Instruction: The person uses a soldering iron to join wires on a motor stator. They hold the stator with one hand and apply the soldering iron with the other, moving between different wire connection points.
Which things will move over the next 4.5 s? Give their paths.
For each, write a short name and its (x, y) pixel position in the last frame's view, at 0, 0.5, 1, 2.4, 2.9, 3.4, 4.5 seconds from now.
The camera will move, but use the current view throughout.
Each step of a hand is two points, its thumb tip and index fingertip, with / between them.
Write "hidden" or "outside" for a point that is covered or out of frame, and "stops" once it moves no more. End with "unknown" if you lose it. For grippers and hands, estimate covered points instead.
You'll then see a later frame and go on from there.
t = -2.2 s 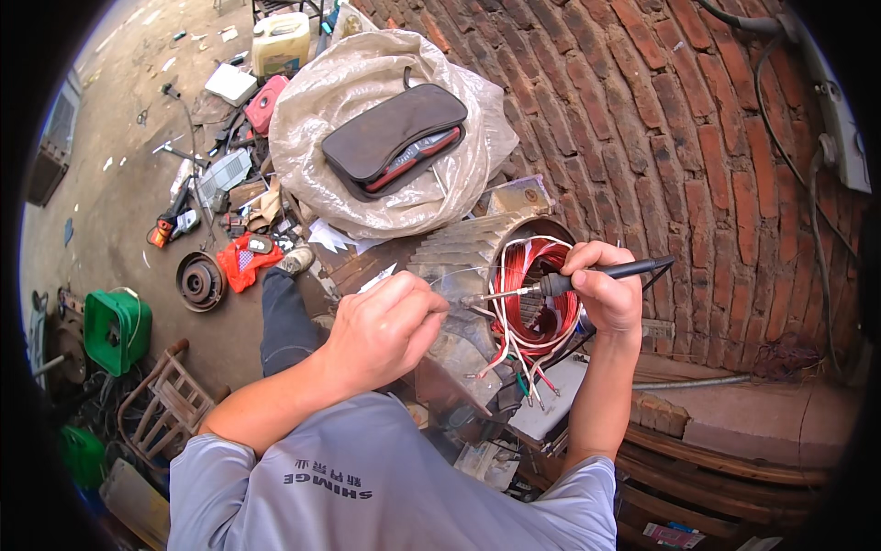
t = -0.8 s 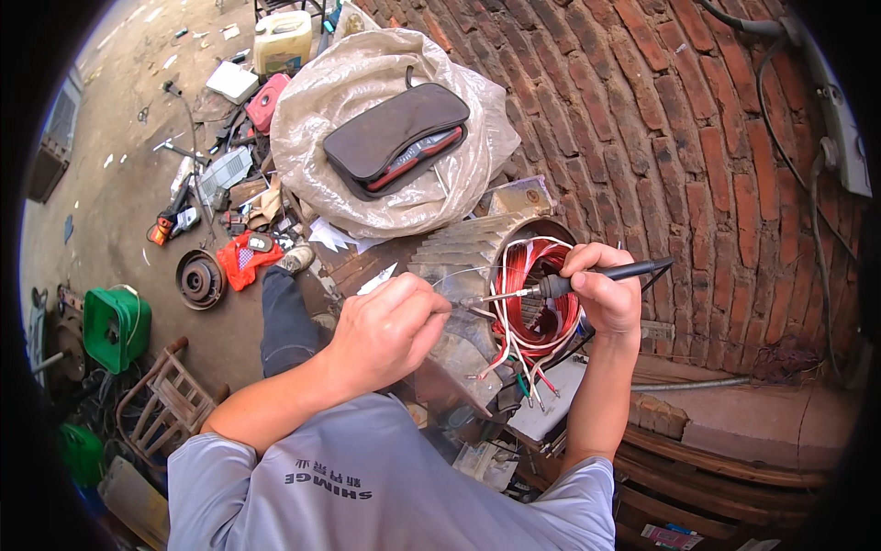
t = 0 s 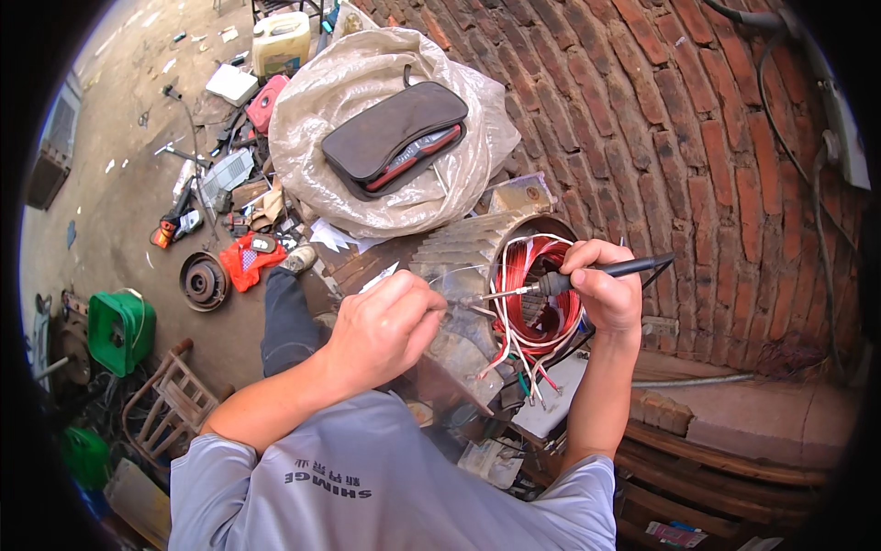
black-handled soldering iron: (564, 282) (627, 381) (410, 508) (371, 349) stops
thin solder wire strand: (445, 275) (456, 255) (525, 243) (548, 239) stops
left hand: (435, 315)/(434, 307) (431, 256)/(441, 247) (446, 259)/(463, 258) (459, 245)/(472, 247) stops
right hand: (575, 276)/(565, 269) (651, 402)/(643, 382) (406, 546)/(425, 527) (345, 368)/(376, 372) (341, 364)/(371, 366) (344, 351)/(370, 360) (344, 344)/(375, 362)

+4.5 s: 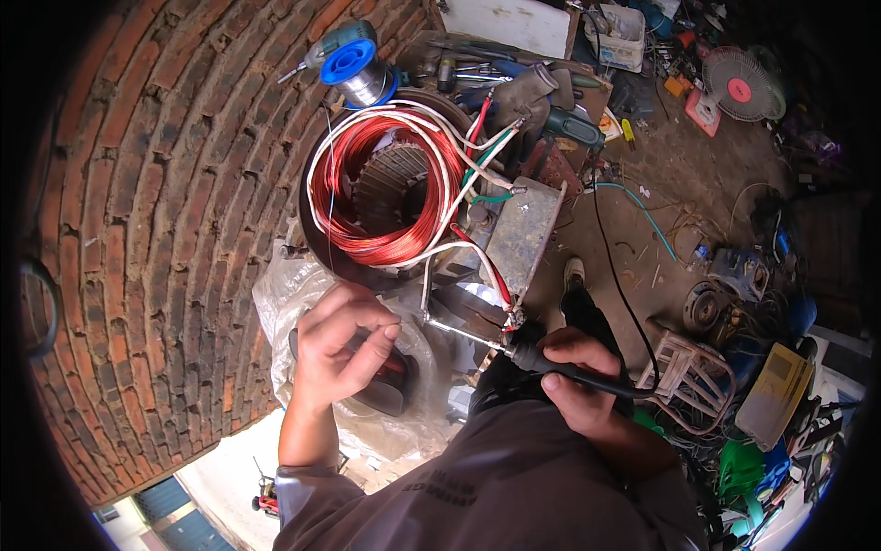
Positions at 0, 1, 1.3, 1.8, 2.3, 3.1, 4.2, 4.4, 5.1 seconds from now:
left hand: (392, 329)/(388, 322) (398, 322)/(395, 316) (398, 325)/(396, 316) (382, 324)/(381, 311) (375, 324)/(370, 319) (379, 324)/(376, 319) (387, 323)/(384, 317) stops

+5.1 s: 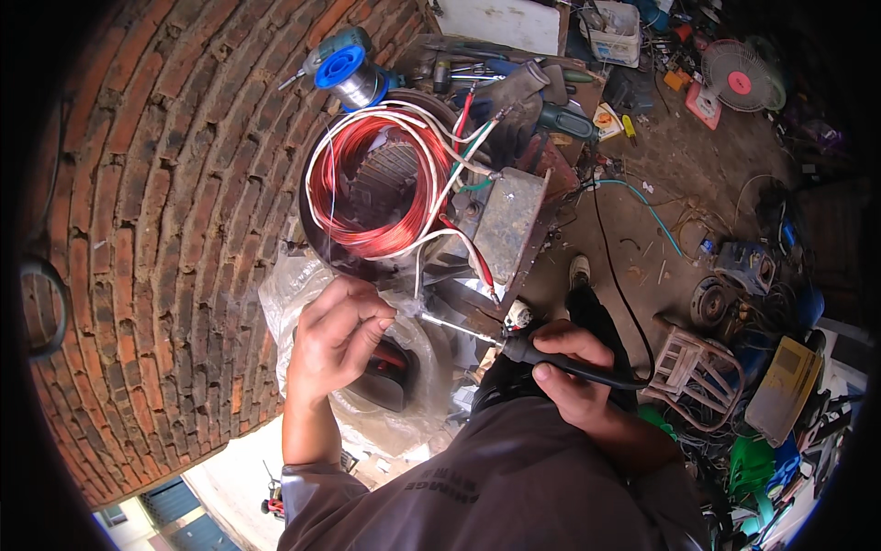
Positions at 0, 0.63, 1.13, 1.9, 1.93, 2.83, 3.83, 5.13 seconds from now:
black-handled soldering iron: (522, 350) (637, 327) (716, 211) (674, 77) (673, 73) (532, 6) outside outside
thin solder wire strand: (330, 234) (319, 248) hidden hidden hidden hidden hidden hidden
left hand: (386, 319)/(383, 314) (363, 345)/(360, 329) (590, 358)/(586, 344) (697, 85)/(702, 95) (693, 80)/(698, 90) (554, 8)/(558, 19) outside/(538, 14) (493, 13)/(474, 17)
right hand: (531, 375)/(536, 344) (660, 346)/(652, 314) (734, 218)/(721, 199) (687, 105)/(680, 87) (685, 101)/(678, 82) (550, 25)/(554, 41) (558, 9)/(555, 11) (564, 15)/(564, 13)

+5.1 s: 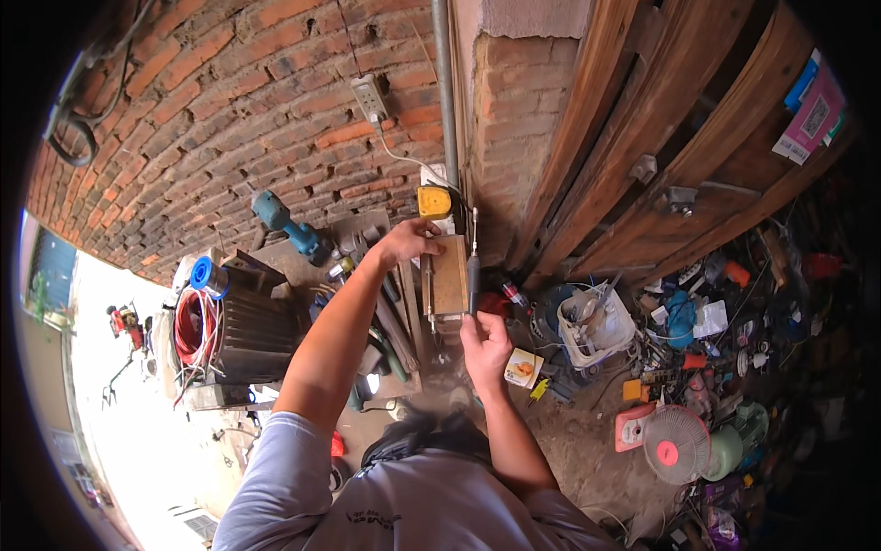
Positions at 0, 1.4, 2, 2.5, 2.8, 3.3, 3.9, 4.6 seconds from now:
black-handled soldering iron: (474, 269) (321, 441) (315, 482) (303, 490) (298, 490) (316, 516) (334, 532) (330, 533)
flat metal knife blade: hidden hidden (393, 352) (412, 389) (399, 404) (335, 343) (300, 498) (290, 488)
left hand: (442, 253)/(439, 236) (346, 455)/(357, 453) (336, 495)/(344, 493) (323, 502)/(331, 500) (317, 505)/(322, 498) (328, 534)/(333, 525) (347, 550)/(352, 545) (342, 550)/(349, 545)
right hand: (464, 320)/(474, 316) (373, 437)/(376, 433) (400, 379)/(406, 360) (432, 422)/(442, 418) (419, 413)/(427, 413) (344, 355)/(347, 348) (304, 490)/(302, 488) (295, 485)/(294, 483)

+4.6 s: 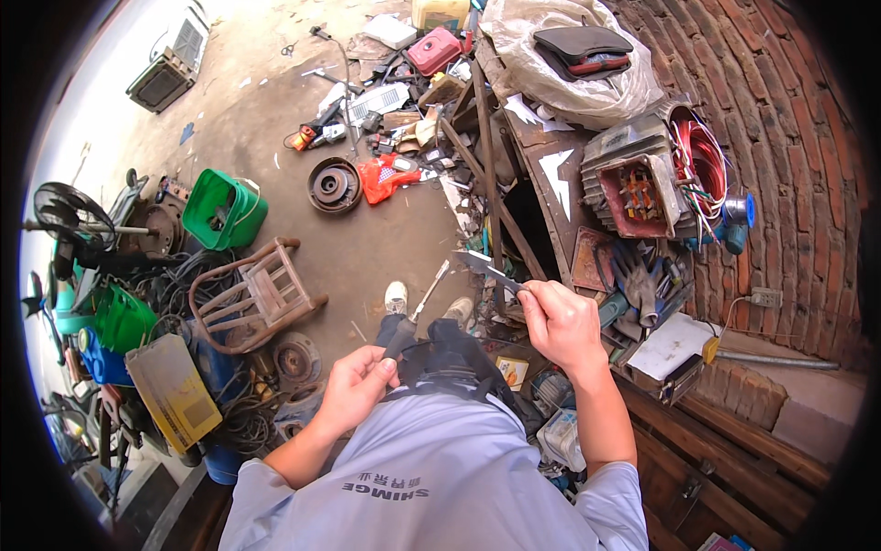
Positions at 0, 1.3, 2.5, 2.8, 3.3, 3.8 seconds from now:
black-handled soldering iron: (406, 328) (397, 326) (394, 335) stops
flat metal knife blade: (498, 277) (478, 282) (469, 295) (481, 280) (463, 288) (459, 291)
left hand: (392, 361)/(399, 360) (378, 358)/(396, 363) (367, 358)/(389, 373) stops
right hand: (522, 295)/(525, 293) (506, 304)/(507, 297) (504, 309)/(506, 299) (502, 309)/(505, 298) (496, 307)/(497, 296) (493, 308)/(496, 297)

